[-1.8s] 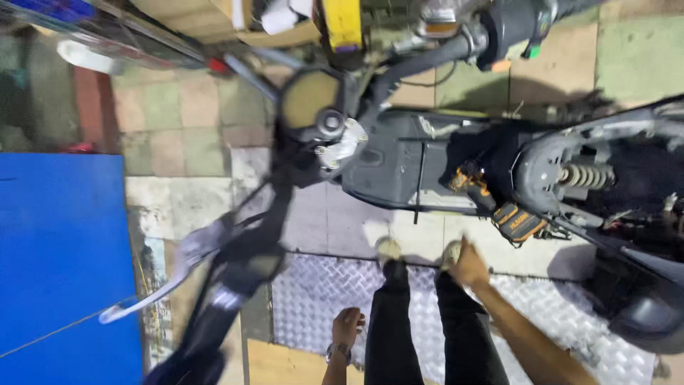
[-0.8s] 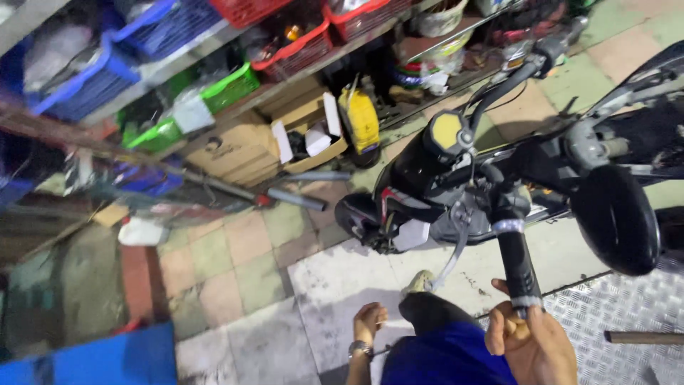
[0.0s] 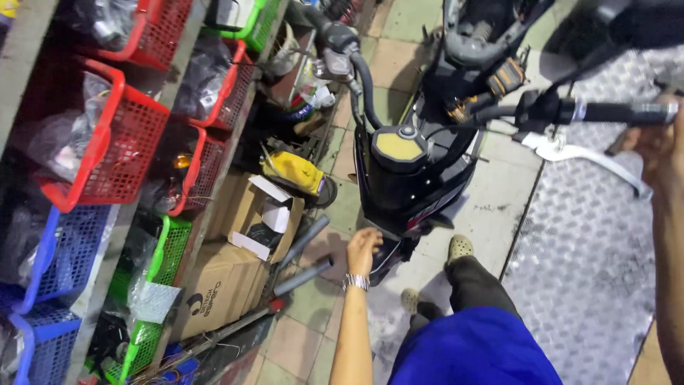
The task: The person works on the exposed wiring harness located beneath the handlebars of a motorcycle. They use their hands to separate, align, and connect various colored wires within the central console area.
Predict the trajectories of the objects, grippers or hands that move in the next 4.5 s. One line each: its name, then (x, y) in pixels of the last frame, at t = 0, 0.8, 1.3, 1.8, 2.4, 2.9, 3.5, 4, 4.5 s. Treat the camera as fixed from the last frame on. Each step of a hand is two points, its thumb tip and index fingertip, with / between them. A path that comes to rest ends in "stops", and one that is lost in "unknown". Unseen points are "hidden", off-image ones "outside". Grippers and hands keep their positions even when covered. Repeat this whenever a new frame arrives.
black headlight cowl with yellowish instrument display: (404, 171) (419, 173) (419, 187) (401, 210) (384, 196) (412, 233) (388, 264) (404, 274) (398, 272)
left hand: (374, 233)/(375, 230) (385, 154)/(370, 151) (386, 169)/(373, 161) (367, 194)/(363, 186) (344, 181)/(342, 172) (372, 214)/(370, 214) (356, 255)/(356, 252) (375, 272)/(373, 264) (370, 263)/(367, 260)
right hand: (680, 106)/(632, 138) (474, 172)/(487, 161) (469, 173)/(483, 177) (460, 195)/(471, 192) (443, 199)/(467, 194) (465, 232)/(476, 225) (438, 261)/(456, 252) (449, 259)/(465, 245) (449, 262)/(462, 249)

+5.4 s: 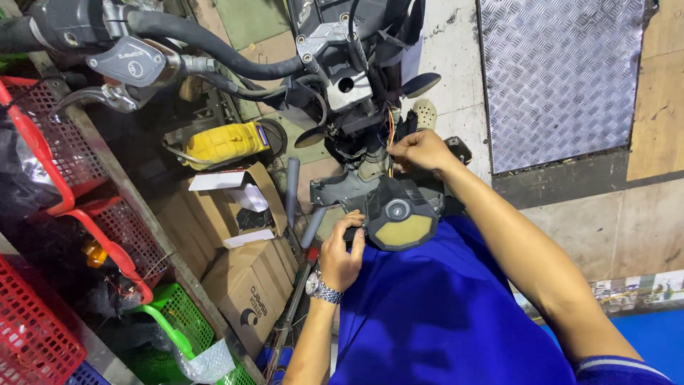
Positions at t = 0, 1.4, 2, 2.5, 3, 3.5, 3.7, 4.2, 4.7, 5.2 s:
left hand: (359, 229)/(359, 226) (371, 226)/(372, 223) (368, 225)/(370, 221) (371, 227)/(372, 220) (375, 165)/(372, 159) (383, 160)/(381, 157) (384, 158)/(381, 157) (386, 159)/(386, 151) (385, 161)/(385, 155) (383, 167)/(384, 165)
right hand: (383, 154)/(388, 156) (403, 143)/(399, 136) (396, 164)/(391, 154) (394, 164)/(393, 156) (387, 167)/(389, 158) (389, 167)/(392, 160) (388, 169)/(403, 148) (394, 166)/(393, 162) (387, 172)/(386, 171) (388, 171)/(389, 170)

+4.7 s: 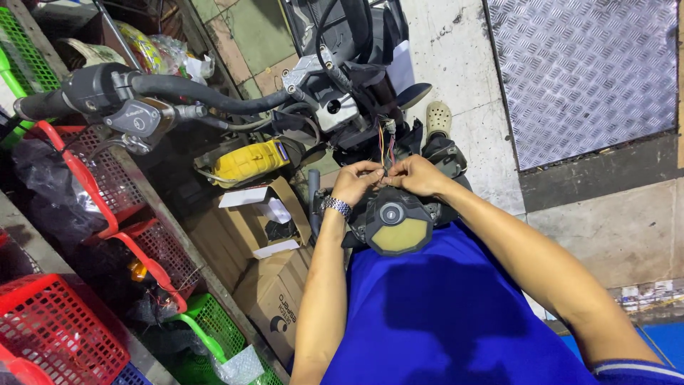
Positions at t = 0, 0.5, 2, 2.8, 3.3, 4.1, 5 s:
left hand: (382, 173)/(382, 167) (379, 179)/(381, 177) (377, 186)/(377, 184) (374, 177)/(374, 169) (386, 179)/(390, 168) (374, 188)/(370, 190) (384, 182)/(390, 168)

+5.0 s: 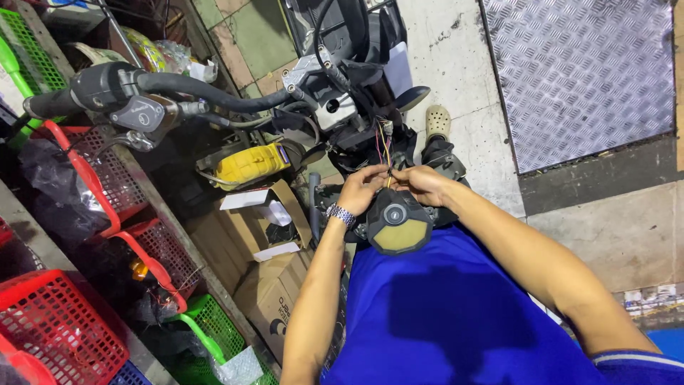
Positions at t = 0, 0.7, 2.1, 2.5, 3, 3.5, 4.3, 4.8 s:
bundle of colored wires with connectors: (384, 153) (383, 154) (392, 167) (386, 150) stops
left hand: (384, 180)/(389, 166) (383, 176)/(387, 169) (400, 153)/(397, 152) (379, 162)/(384, 158) (379, 176)/(377, 179) (378, 175)/(373, 182) (376, 172)/(382, 162) (385, 175)/(394, 163)
right hand: (390, 171)/(389, 183) (385, 167)/(389, 184) (384, 185)/(390, 188) (389, 165)/(391, 179) (388, 163)/(390, 180) (382, 180)/(373, 181) (384, 166)/(390, 181) (386, 173)/(382, 173)

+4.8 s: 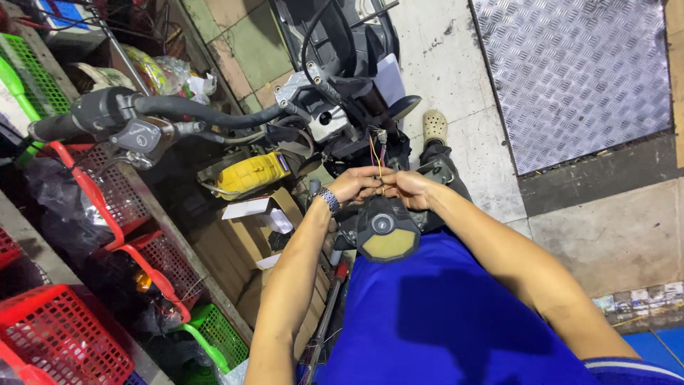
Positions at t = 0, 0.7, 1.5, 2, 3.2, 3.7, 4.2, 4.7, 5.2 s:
left hand: (379, 181)/(388, 169) (370, 185)/(372, 182) (366, 188)/(367, 179) (365, 186)/(369, 183) (368, 180)/(374, 172) (369, 190)/(372, 188) (355, 218)/(352, 220) (343, 167)/(333, 168) (336, 179)/(334, 182)
right hand: (381, 180)/(376, 180) (378, 187)/(376, 192) (376, 191)/(371, 191) (375, 191)/(372, 193) (378, 175)/(379, 190) (372, 177)/(372, 194) (371, 189)/(368, 197) (379, 194)/(377, 191) (376, 193)/(373, 189)

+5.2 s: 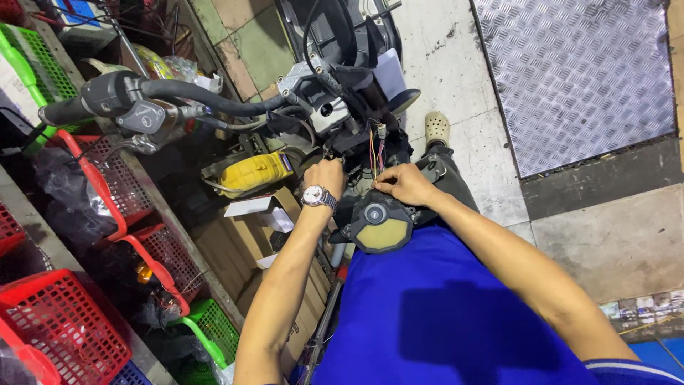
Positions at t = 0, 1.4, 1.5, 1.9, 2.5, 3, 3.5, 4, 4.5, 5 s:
left hand: (336, 173)/(335, 176) (367, 189)/(364, 183) (365, 189)/(363, 185) (368, 186)/(362, 182) (366, 184)/(364, 187) (360, 197)/(358, 192) (362, 186)/(363, 183) (365, 190)/(364, 186) (357, 184)/(358, 191) (356, 188)/(355, 189)

